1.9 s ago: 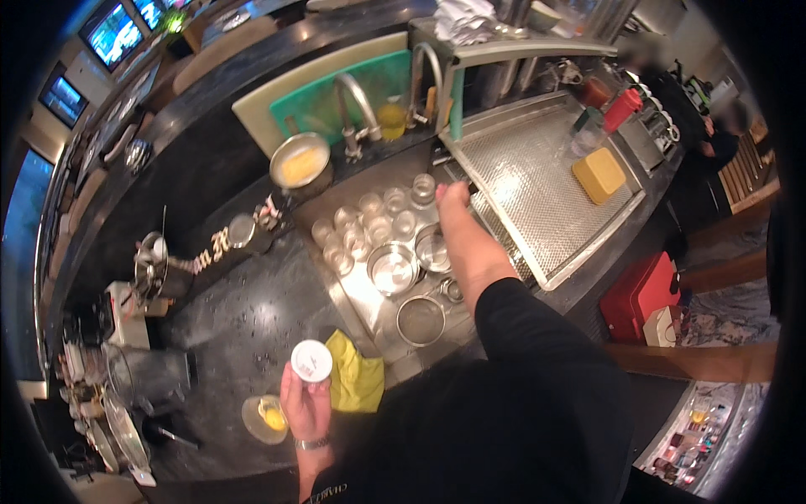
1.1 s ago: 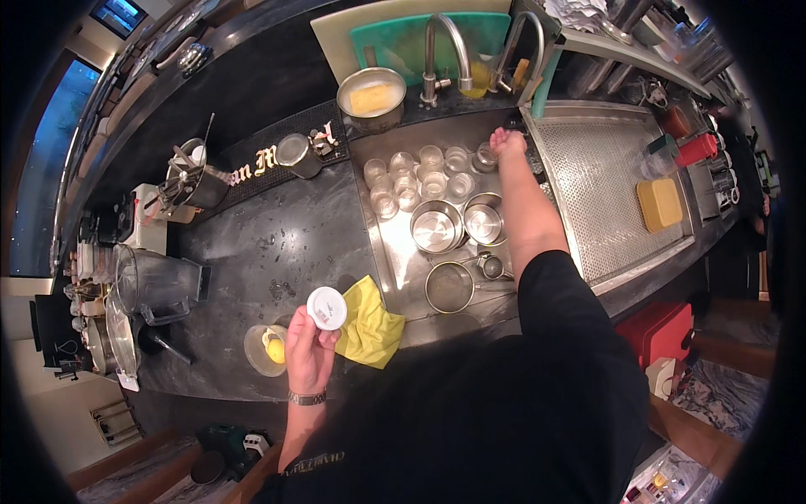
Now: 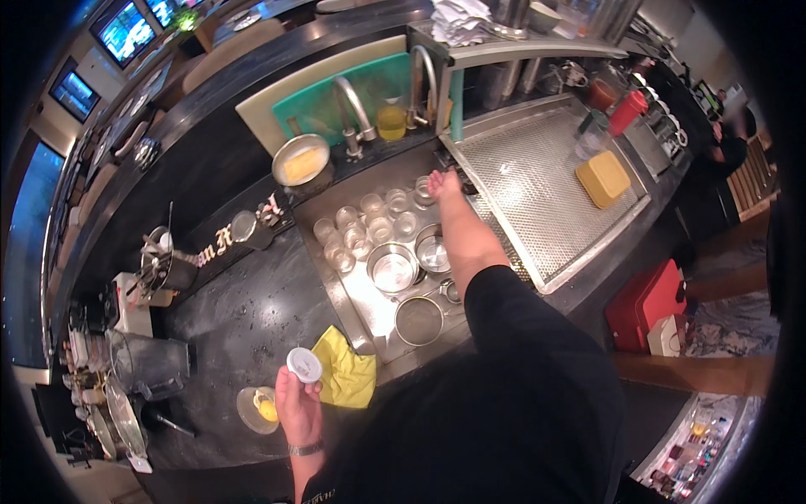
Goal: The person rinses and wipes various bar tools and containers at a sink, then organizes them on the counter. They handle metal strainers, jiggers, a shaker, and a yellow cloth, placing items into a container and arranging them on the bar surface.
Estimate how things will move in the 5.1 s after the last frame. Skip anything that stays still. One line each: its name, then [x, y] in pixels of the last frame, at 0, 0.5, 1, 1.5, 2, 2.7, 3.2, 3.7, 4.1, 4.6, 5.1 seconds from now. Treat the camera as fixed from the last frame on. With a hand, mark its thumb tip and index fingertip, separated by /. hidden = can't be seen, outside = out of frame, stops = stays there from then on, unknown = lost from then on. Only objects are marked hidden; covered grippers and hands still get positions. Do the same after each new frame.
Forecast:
small white-lidded cup: [304, 365] [298, 363] [301, 361] [318, 354] [376, 362] [452, 286] [448, 301] [445, 264] [285, 373] [343, 476] [309, 451]
left hand: [289, 372]/[297, 368] [283, 369]/[291, 366] [287, 371]/[292, 366] [315, 360]/[317, 357] [372, 370]/[375, 363] [377, 386]/[357, 361] [391, 398]/[376, 371] [325, 454]/[302, 440] [256, 455]/[244, 460] [226, 425]/[219, 416] [215, 432]/[207, 423]
right hand: [451, 165]/[439, 171] [454, 177]/[441, 177] [456, 175]/[440, 169] [437, 241]/[437, 240] [384, 387]/[352, 352] [439, 298]/[456, 264] [437, 315]/[454, 283] [435, 276]/[436, 245] [285, 385]/[260, 353] [354, 488]/[334, 466] [312, 464]/[307, 444]

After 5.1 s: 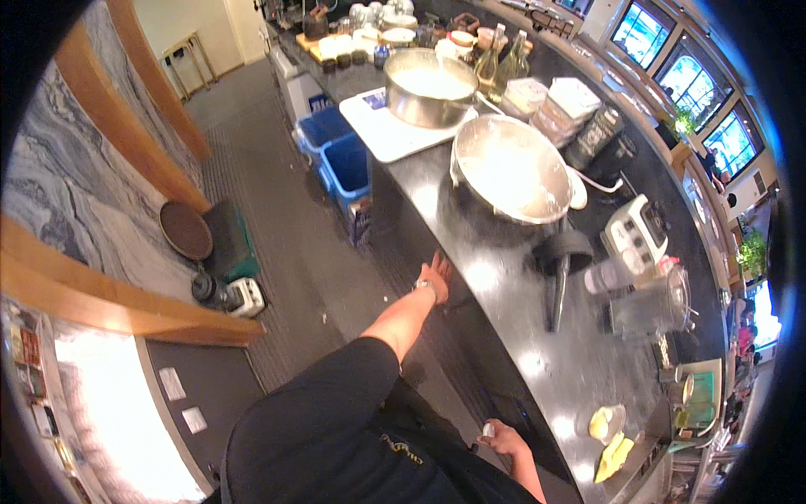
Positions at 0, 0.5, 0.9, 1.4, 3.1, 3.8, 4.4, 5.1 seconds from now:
small white-lidded cup: [489, 431] [452, 406] [355, 493] [429, 400] hidden hidden hidden hidden
clear blender jar: [651, 306] [651, 306] [651, 306] [651, 306] [651, 306] [651, 306] [656, 297] [696, 374]
dark fridge door: [422, 252] [424, 271] [415, 259] [362, 212] [397, 266] hidden hidden hidden
left hand: [446, 282]/[448, 265] [466, 299]/[473, 290] [409, 309]/[417, 278] [338, 231]/[334, 212] [404, 281]/[391, 270] [486, 399]/[478, 398] [634, 334]/[626, 320] [706, 390]/[700, 387]
right hand: [479, 439]/[490, 423] [439, 403]/[456, 402] [348, 481]/[355, 491] [415, 398]/[433, 395] [408, 482]/[407, 487] outside [634, 472]/[634, 471] [665, 428]/[668, 422]

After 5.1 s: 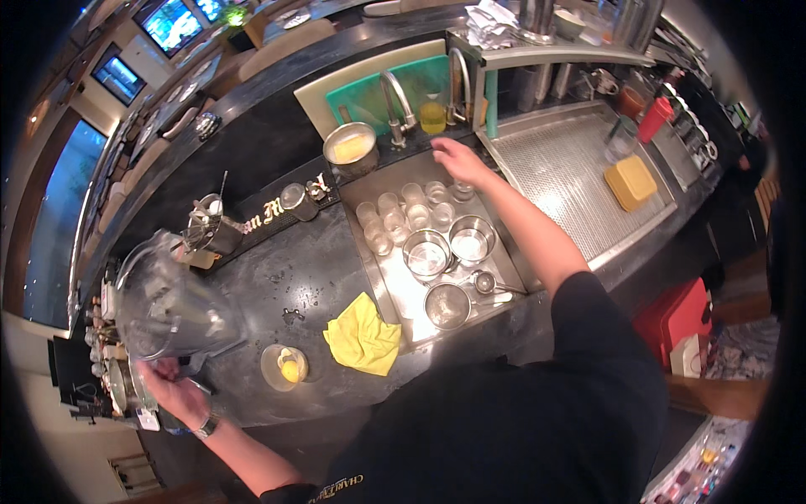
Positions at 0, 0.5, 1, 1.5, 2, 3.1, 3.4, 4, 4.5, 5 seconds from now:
clear blender jar: [176, 302] [431, 220] [454, 213] [436, 211] [438, 208] [427, 240] [449, 233] [437, 221] [430, 218] [440, 218]
metal faucet handle: [409, 127] [430, 131] [417, 127] hidden hidden hidden hidden hidden hidden hidden
left hand: [142, 365]/[154, 353] [386, 207]/[391, 231] [416, 209]/[421, 221] [393, 200]/[398, 215] [405, 204]/[411, 218] [426, 192]/[428, 201] [426, 202]/[427, 214] [409, 218]/[408, 226] [392, 207]/[394, 210] [409, 206]/[410, 210]
right hand: [436, 154]/[434, 143] [434, 144]/[428, 132] [550, 207]/[546, 202] [553, 288]/[555, 285] [558, 286]/[557, 284] [553, 284]/[557, 282] [552, 289]/[555, 287] [550, 286]/[555, 284] stops

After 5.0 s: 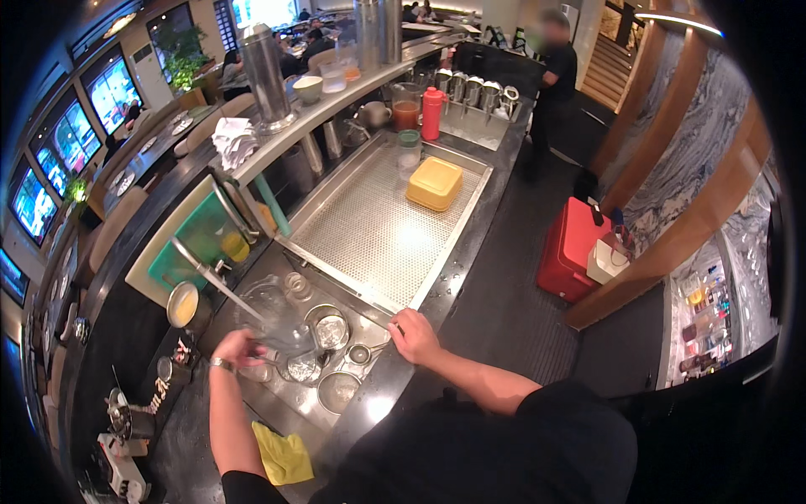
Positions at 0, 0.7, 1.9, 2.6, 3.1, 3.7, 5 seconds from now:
clear blender jar: [280, 330] [276, 326] [260, 328] [347, 190] [338, 191] [323, 192] [323, 192]
black blender lid with tamper: outside outside outside outside outside outside [276, 328]
left hand: [252, 334]/[256, 337] [253, 318]/[255, 338] [350, 325]/[341, 312] outside outside outside [279, 331]/[288, 339]
right hand: [392, 326]/[396, 323] [392, 330]/[398, 324] [352, 341]/[346, 321] [354, 176]/[352, 165] [354, 182]/[353, 155] [303, 326]/[303, 306] [268, 302]/[273, 309]

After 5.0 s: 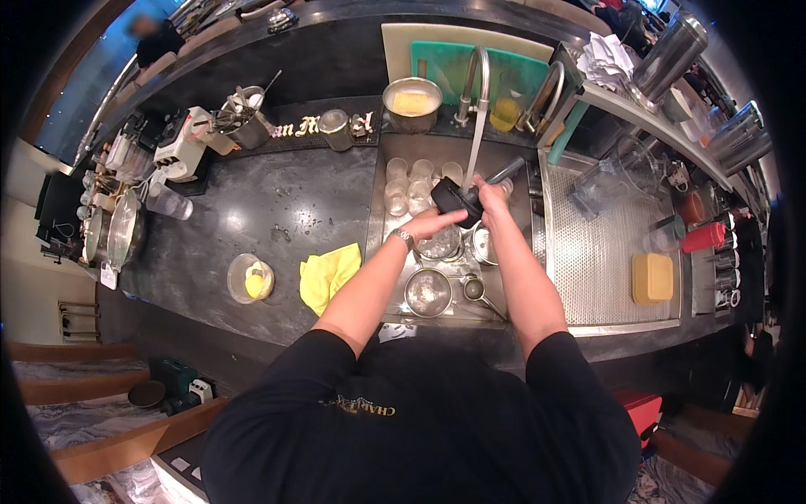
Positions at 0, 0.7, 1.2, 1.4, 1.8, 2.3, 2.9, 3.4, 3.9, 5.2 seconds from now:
black blender lid with tamper: [458, 202] [439, 232] [440, 210] [435, 204] [457, 221] [454, 211] [459, 235] [454, 227] [466, 207] [466, 194]
yellow sponge: [412, 102] [402, 107] [433, 161] [440, 192] [455, 193] [468, 195] [483, 181] [431, 97] [416, 101] [416, 101]
left hand: [462, 210]/[453, 217] [434, 216]/[443, 243] [446, 204]/[440, 207] [435, 198]/[440, 205] [454, 213]/[460, 217] [463, 213]/[450, 206] [446, 216]/[458, 237] [455, 221]/[452, 220] [461, 207]/[464, 209] [446, 172]/[465, 181]
right hand: [474, 175]/[469, 183] [411, 112]/[397, 107] [443, 170]/[429, 148] [449, 207]/[440, 190] [479, 221]/[476, 216] [479, 185]/[472, 185] [477, 171]/[480, 173] [426, 109]/[435, 100] [503, 201]/[520, 207] [466, 183]/[473, 183]

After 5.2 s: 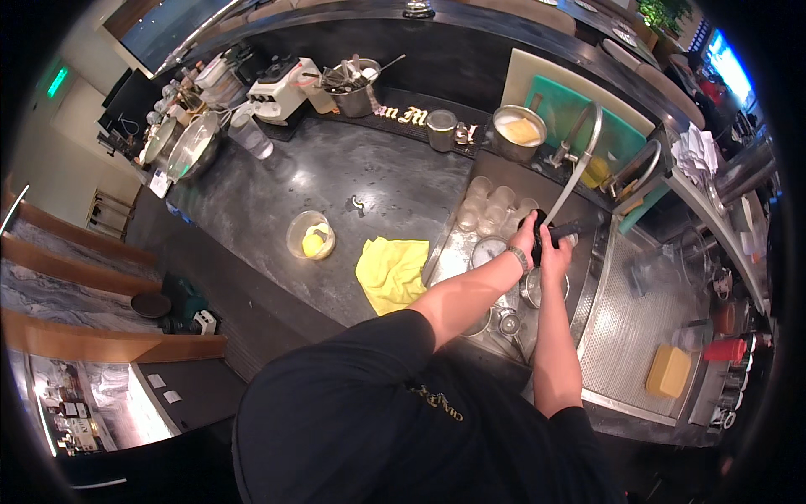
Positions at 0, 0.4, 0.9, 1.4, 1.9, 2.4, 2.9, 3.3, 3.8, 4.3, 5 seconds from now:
black blender lid with tamper: [542, 237] [537, 239] [541, 247] [553, 256] [557, 258] [549, 258] [537, 238] [550, 244] [539, 238] stops
metal cup of bar tools: [351, 96] [351, 96] [351, 96] [365, 92] [366, 89] [372, 96] [377, 95] stops
left hand: [532, 210]/[544, 226] [549, 236]/[529, 218] [379, 120]/[366, 120] [387, 104]/[348, 96] [384, 97]/[354, 85] [355, 86]/[361, 98] [362, 93]/[361, 107] [525, 214]/[513, 215] [536, 216]/[535, 226] [533, 204]/[548, 220] [543, 227]/[533, 217]
right hand: [546, 227]/[551, 230] [541, 236]/[526, 230] [546, 247]/[536, 240] [558, 258]/[550, 252] [561, 260]/[558, 257] [555, 262]/[551, 257] [530, 243]/[547, 235] [555, 241]/[555, 249] [556, 232]/[548, 234] [551, 237]/[552, 230] [587, 248]/[601, 241]

